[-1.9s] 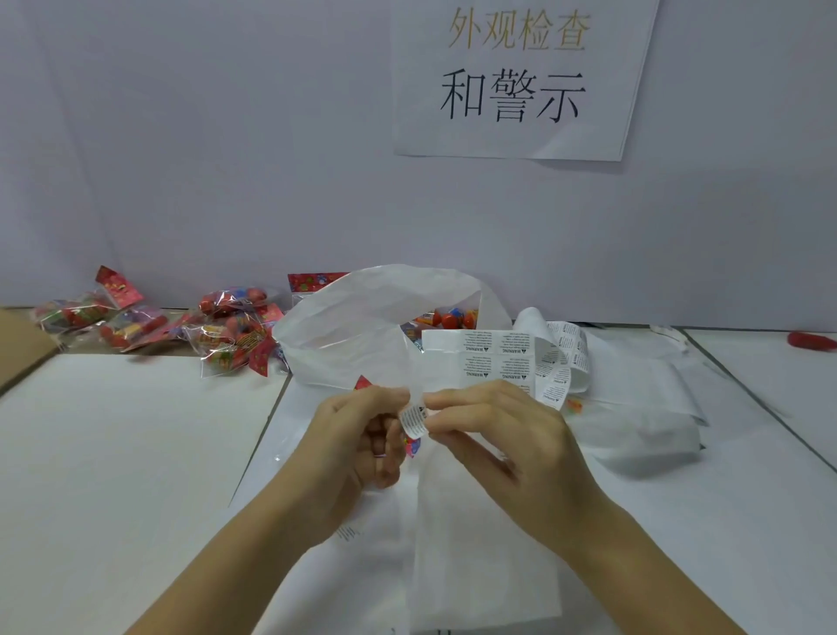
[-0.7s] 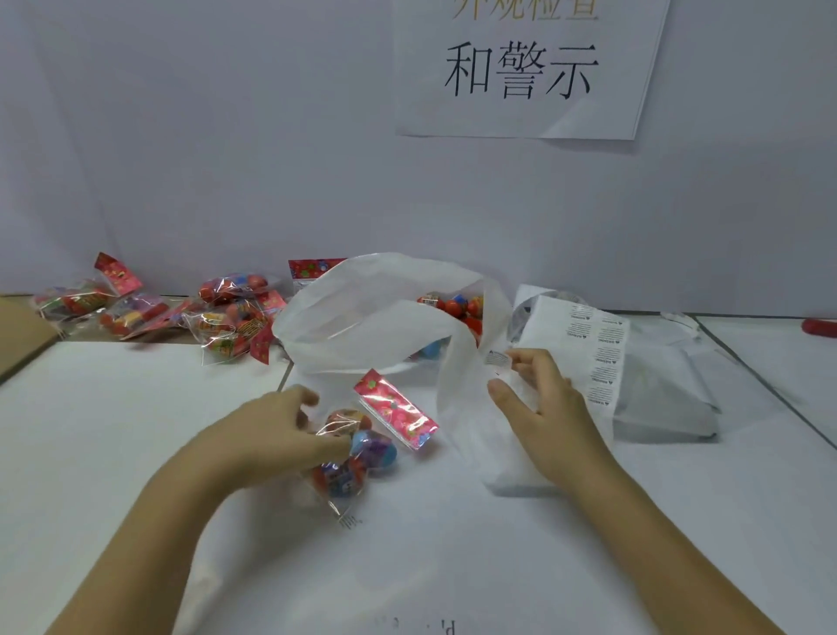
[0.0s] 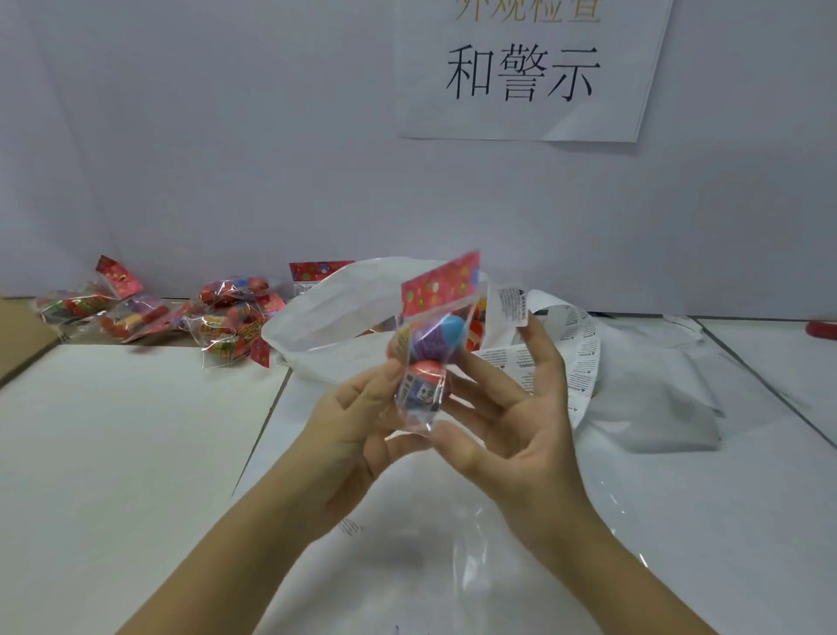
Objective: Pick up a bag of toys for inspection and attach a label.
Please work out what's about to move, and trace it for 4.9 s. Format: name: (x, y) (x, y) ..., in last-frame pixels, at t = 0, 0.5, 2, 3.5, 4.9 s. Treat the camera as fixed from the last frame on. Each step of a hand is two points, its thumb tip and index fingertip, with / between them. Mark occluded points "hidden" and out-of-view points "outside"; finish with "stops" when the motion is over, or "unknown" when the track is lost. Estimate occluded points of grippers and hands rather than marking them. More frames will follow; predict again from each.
clear bag of toy eggs with red header: (429, 351) (404, 356) (394, 365) (395, 367) (388, 439)
small white warning sticker: (514, 306) hidden (442, 401) (451, 411) (444, 418)
left hand: (403, 360)/(437, 363) (444, 406)/(410, 347) (441, 419)/(398, 349) (434, 415)/(398, 350) (392, 368)/(405, 369)
right hand: (418, 442)/(511, 317) (424, 431)/(452, 328) (456, 393)/(453, 397) (467, 385)/(451, 374) (466, 395)/(450, 385)

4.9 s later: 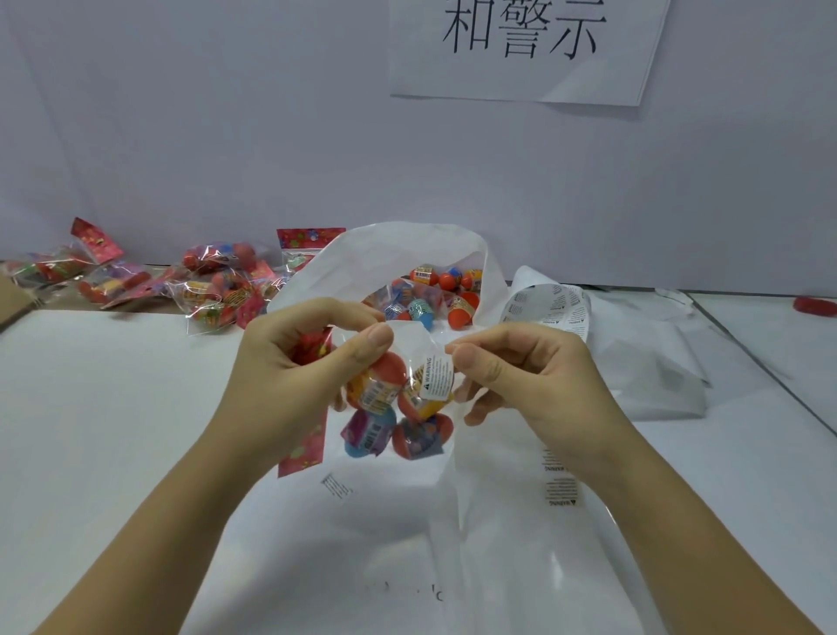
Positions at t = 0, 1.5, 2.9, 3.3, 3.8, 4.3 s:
clear bag of toy eggs with red header: (379, 399) (393, 324) (389, 306) (429, 279) (425, 278) (422, 270)
small white warning sticker: (437, 378) (451, 298) hidden hidden hidden hidden
left hand: (383, 327)/(397, 328) (339, 305)/(356, 310) (411, 341)/(402, 314) (380, 320)/(394, 310) (371, 316)/(390, 307) (366, 313)/(381, 312)
right hand: (459, 355)/(442, 347) (471, 347)/(452, 334) (461, 321)/(500, 267) (494, 316)/(466, 313) (492, 319)/(465, 309) (484, 323)/(487, 289)

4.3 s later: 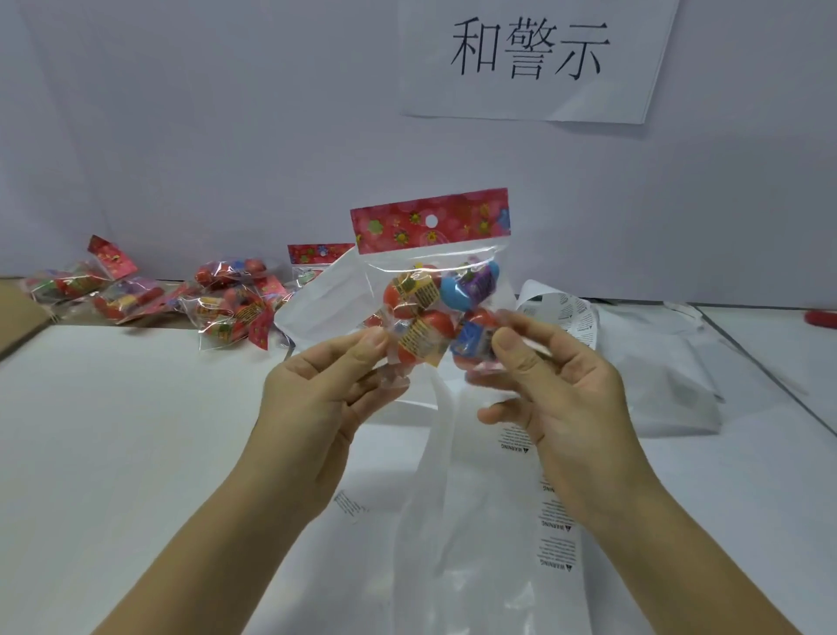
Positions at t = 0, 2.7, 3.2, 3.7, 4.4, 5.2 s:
long strip of warning labels: (504, 458) (504, 458) (573, 340) (614, 303) (613, 341) (613, 341)
clear bag of toy eggs with creased red header: hidden hidden (294, 312) (294, 312) (425, 339) (443, 335)

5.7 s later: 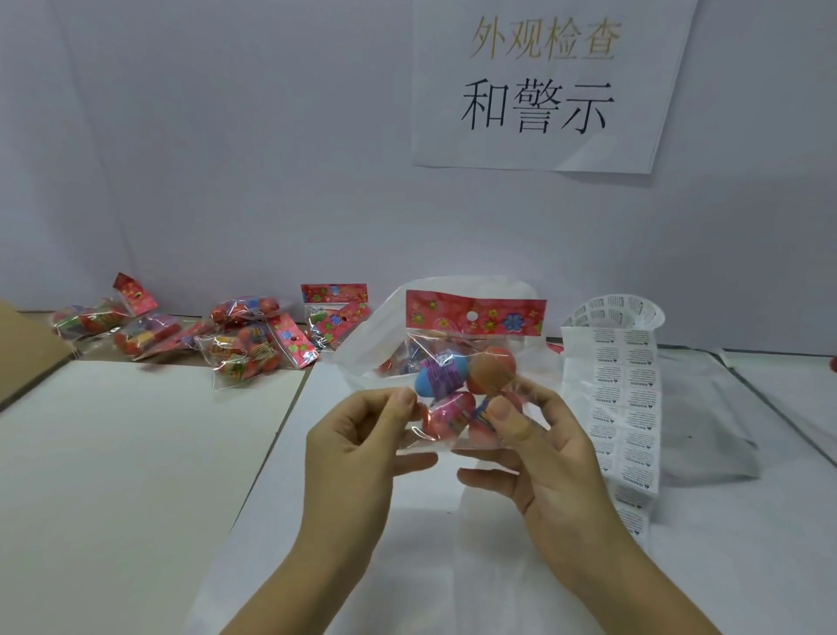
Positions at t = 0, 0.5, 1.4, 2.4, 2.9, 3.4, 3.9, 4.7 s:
clear bag of toy eggs with creased red header: (468, 376) (458, 381) (475, 364) (500, 391) (484, 437) (455, 396) (466, 382) (412, 378)
left hand: (407, 385)/(426, 389) (400, 390)/(414, 396) (438, 368)/(439, 363) (468, 474)/(487, 402) (491, 476)/(479, 407) (437, 393)/(477, 379) (414, 381)/(455, 385) (449, 419)/(461, 417)
right hand: (488, 414)/(488, 373) (511, 405)/(489, 391) (515, 393)/(495, 403) (554, 377)/(527, 364) (531, 390)/(515, 383) (511, 399)/(505, 356) (482, 410)/(490, 375) (622, 510)/(635, 438)

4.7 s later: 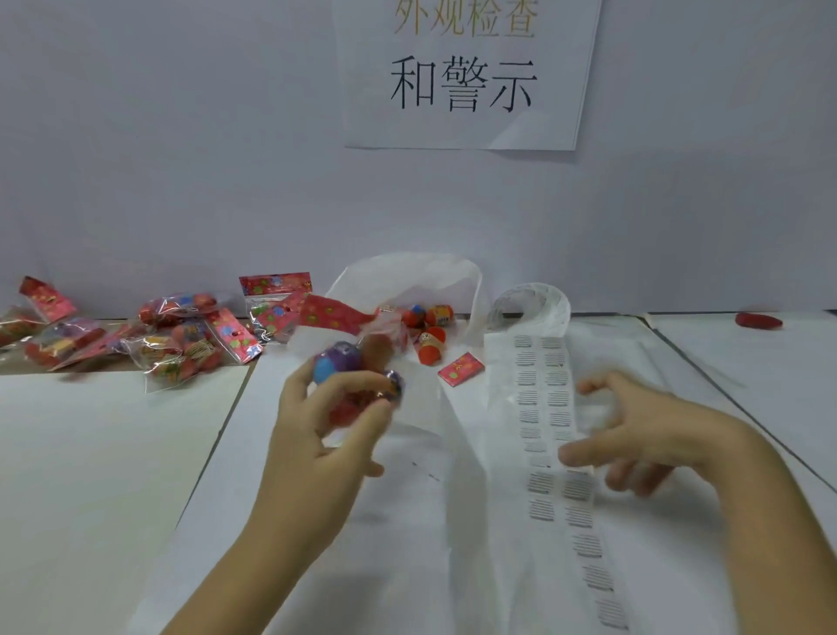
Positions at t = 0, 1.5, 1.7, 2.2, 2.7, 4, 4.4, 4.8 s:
long strip of warning labels: (543, 439) (409, 397) (412, 414) (404, 422) (424, 432) (439, 469) stops
clear bag of toy eggs with creased red header: (351, 360) (329, 341) (343, 339) (342, 335) (343, 366) (355, 346) (375, 352) (384, 349)
small white warning sticker: hidden hidden hidden hidden (425, 383) (401, 372) (488, 296) (507, 283)
left hand: (389, 396)/(399, 393) (393, 389)/(399, 404) (391, 401)/(414, 393) (377, 411)/(416, 395) (395, 410)/(393, 403) (409, 406)/(401, 379) (403, 404)/(390, 339) (400, 412)/(405, 350)
right hand: (556, 465)/(568, 399) (392, 406)/(392, 378) (394, 408)/(393, 420) (406, 401)/(396, 408) (450, 371)/(431, 370) (412, 379)/(412, 379) (407, 392)/(474, 297) (371, 437)/(480, 296)

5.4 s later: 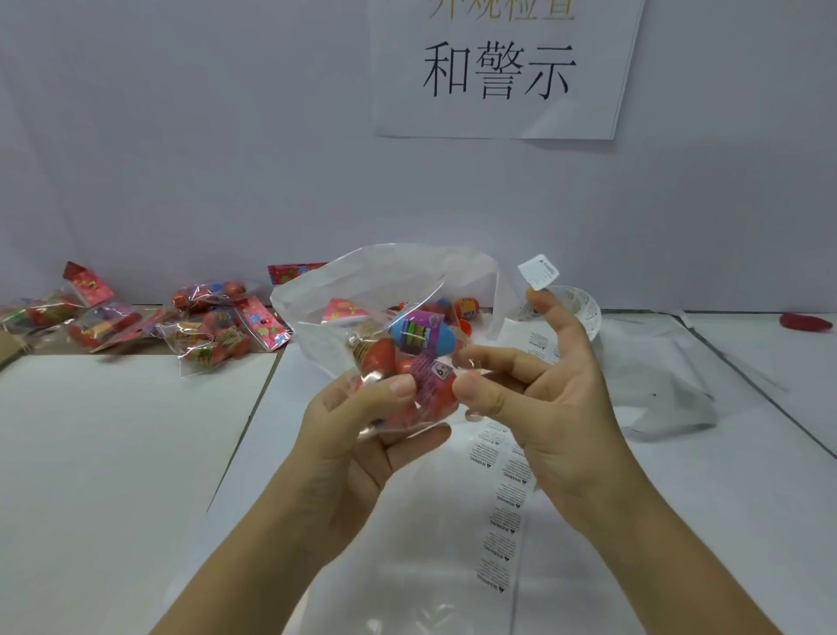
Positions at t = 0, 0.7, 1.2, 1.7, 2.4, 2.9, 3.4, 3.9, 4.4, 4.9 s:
clear bag of toy eggs with creased red header: (403, 364) (386, 356) (409, 345) (397, 353) (429, 338) (434, 321) (387, 353) (385, 364) (380, 365) (377, 365)
small white warning sticker: (538, 272) (529, 274) (594, 259) (553, 268) (581, 269) (596, 276) (559, 266) (464, 374) (445, 378) (440, 378)
left hand: (414, 399)/(432, 367) (423, 396)/(396, 338) (450, 397)/(389, 339) (380, 357)/(425, 336) (395, 373)/(410, 371) (440, 384)/(408, 329) (458, 397)/(432, 352) (453, 442)/(414, 353) (432, 414)/(400, 342) (429, 405)/(393, 346)
right hand: (450, 394)/(523, 283) (455, 392)/(520, 285) (458, 375)/(572, 274) (436, 366)/(529, 279) (476, 372)/(557, 277) (492, 359)/(574, 279) (427, 396)/(530, 282) (476, 379)/(483, 395) (464, 377)/(459, 391) (450, 379)/(453, 389)

